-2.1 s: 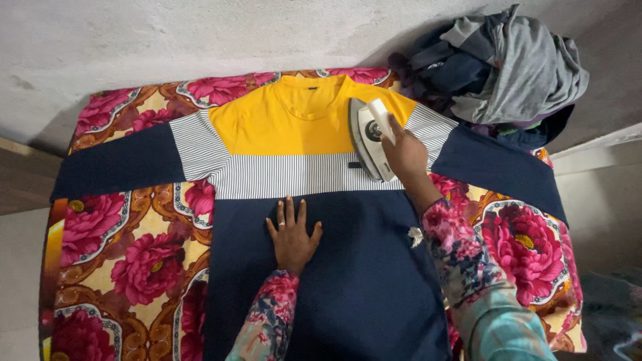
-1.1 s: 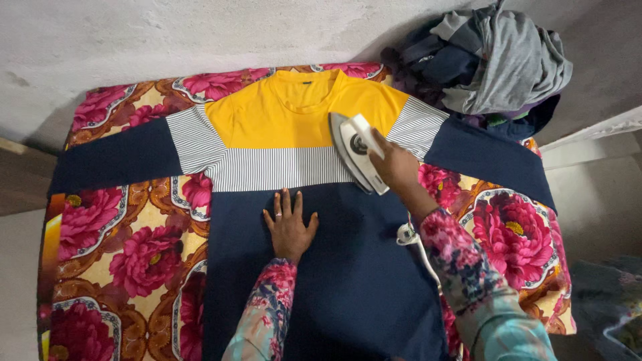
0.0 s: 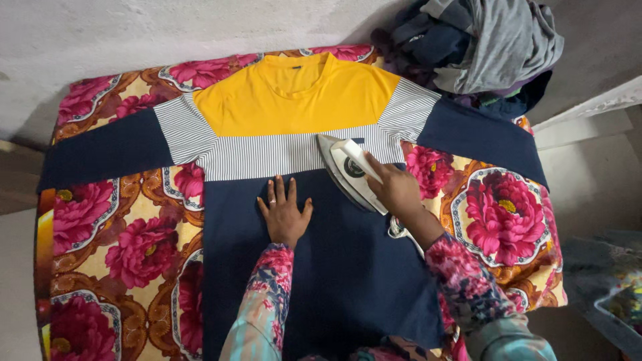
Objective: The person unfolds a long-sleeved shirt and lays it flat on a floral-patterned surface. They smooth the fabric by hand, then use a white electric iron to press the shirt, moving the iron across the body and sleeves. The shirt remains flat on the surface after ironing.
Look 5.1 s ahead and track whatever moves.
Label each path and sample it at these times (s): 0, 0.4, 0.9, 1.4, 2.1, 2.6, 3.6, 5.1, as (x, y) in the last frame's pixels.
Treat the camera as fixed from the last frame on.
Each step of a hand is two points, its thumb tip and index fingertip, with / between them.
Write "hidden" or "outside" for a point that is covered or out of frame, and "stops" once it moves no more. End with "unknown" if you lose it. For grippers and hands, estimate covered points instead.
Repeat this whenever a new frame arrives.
white electric iron: (353, 173) (360, 186) (371, 200) (388, 168) (397, 200) (403, 216) (369, 198) (303, 130)
left hand: (309, 200)/(292, 179) (311, 198)/(292, 178) (312, 198)/(293, 178) (312, 198)/(294, 178) (314, 198)/(295, 177) (308, 227)/(280, 202) (278, 233)/(252, 213) (271, 228)/(245, 209)
right hand: (368, 179)/(367, 152) (372, 194)/(375, 167) (378, 205)/(384, 170) (390, 166)/(409, 134) (399, 202)/(421, 171) (405, 217)/(427, 186) (373, 201)/(386, 166) (303, 128)/(305, 95)

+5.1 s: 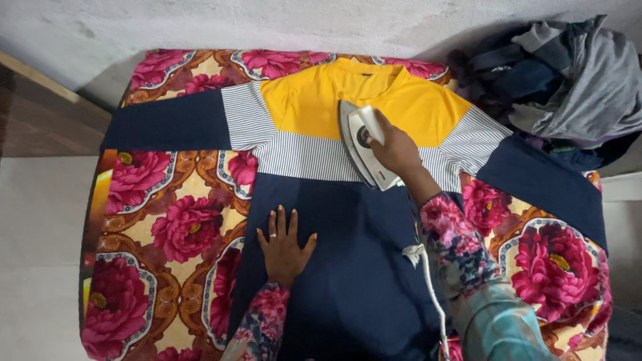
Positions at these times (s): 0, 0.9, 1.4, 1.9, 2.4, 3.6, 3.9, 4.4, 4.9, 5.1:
white electric iron: (367, 143) (370, 134) (341, 129) (339, 111) (339, 109) (330, 118) (327, 110) (321, 113) (320, 115) (320, 122)
left hand: (315, 235)/(292, 210) (306, 188)/(288, 164) stops
right hand: (369, 142)/(377, 108) (372, 129)/(386, 96) (344, 126)/(352, 93) (341, 105)/(352, 72) (342, 101)/(351, 68) (333, 111)/(341, 78) (327, 102)/(335, 69) (321, 107)/(328, 74) (320, 110)/(325, 77) (322, 118)/(326, 85)

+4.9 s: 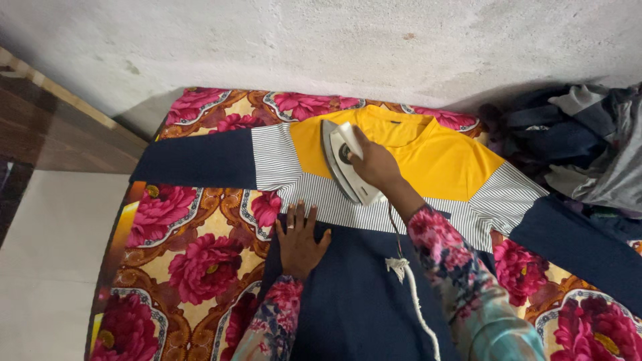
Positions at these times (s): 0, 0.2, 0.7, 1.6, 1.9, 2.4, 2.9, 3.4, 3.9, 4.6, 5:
white electric iron: (349, 161) (348, 169) (352, 182) (351, 211) (351, 220) (348, 242) (345, 268) (347, 287) (341, 306) (330, 351) (328, 360)
left hand: (328, 232)/(313, 206) (328, 232)/(313, 206) (328, 233)/(313, 207) (316, 252)/(295, 227) (321, 257)/(304, 232) (331, 287)/(316, 262) (330, 301)/(316, 276) (329, 324)/(316, 298) (326, 344)/(315, 316) outside/(300, 340) outside/(295, 349)
right hand: (350, 157)/(357, 126) (352, 165)/(358, 134) (355, 178)/(360, 145) (355, 210)/(355, 176) (354, 222)/(352, 187) (354, 245)/(349, 208) (351, 268)/(347, 231) (354, 288)/(350, 249) (348, 307)/(341, 268) (337, 352)/(329, 310) outside/(327, 326)

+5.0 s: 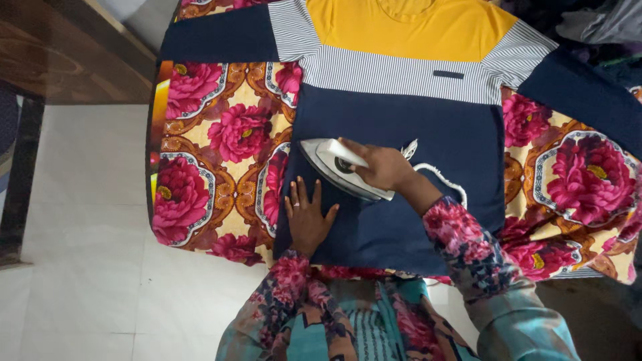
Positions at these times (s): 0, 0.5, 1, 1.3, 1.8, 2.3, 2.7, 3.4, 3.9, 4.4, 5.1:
white electric iron: (345, 167) (347, 187) (356, 183) (398, 160) (463, 160) (488, 173) (491, 180) (515, 205) (554, 264) (515, 217) (492, 173)
left hand: (337, 207)/(316, 181) (336, 208)/(310, 182) (336, 209)/(309, 185) (336, 211)/(309, 186) (335, 212)/(309, 187) (336, 212)/(309, 187) (392, 215)/(376, 184) (421, 230)/(409, 199) (418, 230)/(407, 200) (419, 231)/(407, 201) (451, 223)/(443, 193)
right hand: (352, 173)/(343, 140) (353, 191)/(343, 157) (364, 186)/(364, 151) (400, 159)/(422, 129) (469, 159)/(501, 136) (497, 171)/(534, 148) (501, 178)/(538, 155) (522, 206)/(559, 184) (567, 264)/(607, 247) (523, 217)/(560, 197) (493, 177)/(522, 145)

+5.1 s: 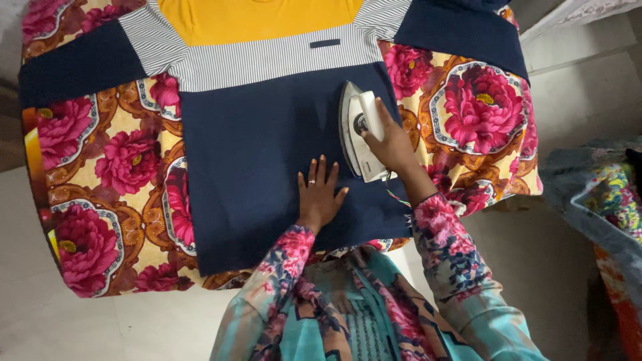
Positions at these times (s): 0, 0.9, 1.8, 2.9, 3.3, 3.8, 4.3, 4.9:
white electric iron: (363, 132) (376, 161) (387, 114) (391, 146) (389, 156) (397, 172) (400, 180) (369, 191)
left hand: (346, 189)/(333, 162) (346, 188)/(335, 163) (348, 190)/(336, 165) (346, 189)/(335, 164) (346, 189)/(334, 165) (347, 193)/(332, 167) (344, 200)/(331, 173) (343, 228)/(313, 195)
right hand: (364, 136)/(381, 99) (378, 165)/(396, 130) (389, 109)/(408, 76) (393, 143)/(413, 110) (392, 158)/(409, 122) (400, 173)/(417, 139) (400, 186)/(424, 153) (369, 196)/(378, 159)

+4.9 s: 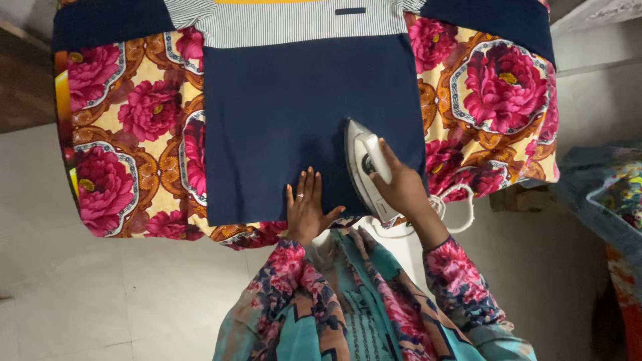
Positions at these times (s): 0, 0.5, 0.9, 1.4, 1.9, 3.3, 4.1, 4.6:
white electric iron: (372, 170) (370, 171) (324, 176) (347, 125) (328, 127) (278, 197) (334, 183) (405, 192)
left hand: (343, 209)/(316, 173) (335, 212)/(313, 178) (323, 209)/(302, 179) (293, 169)/(275, 147) (296, 177)/(267, 151) (255, 193)/(244, 174) stops
right hand: (372, 175)/(385, 138) (376, 175)/(385, 139) (329, 178)/(333, 141) (349, 124)/(362, 89) (331, 126)/(339, 89) (282, 204)/(282, 167) (336, 183)/(356, 151) (412, 192)/(439, 166)

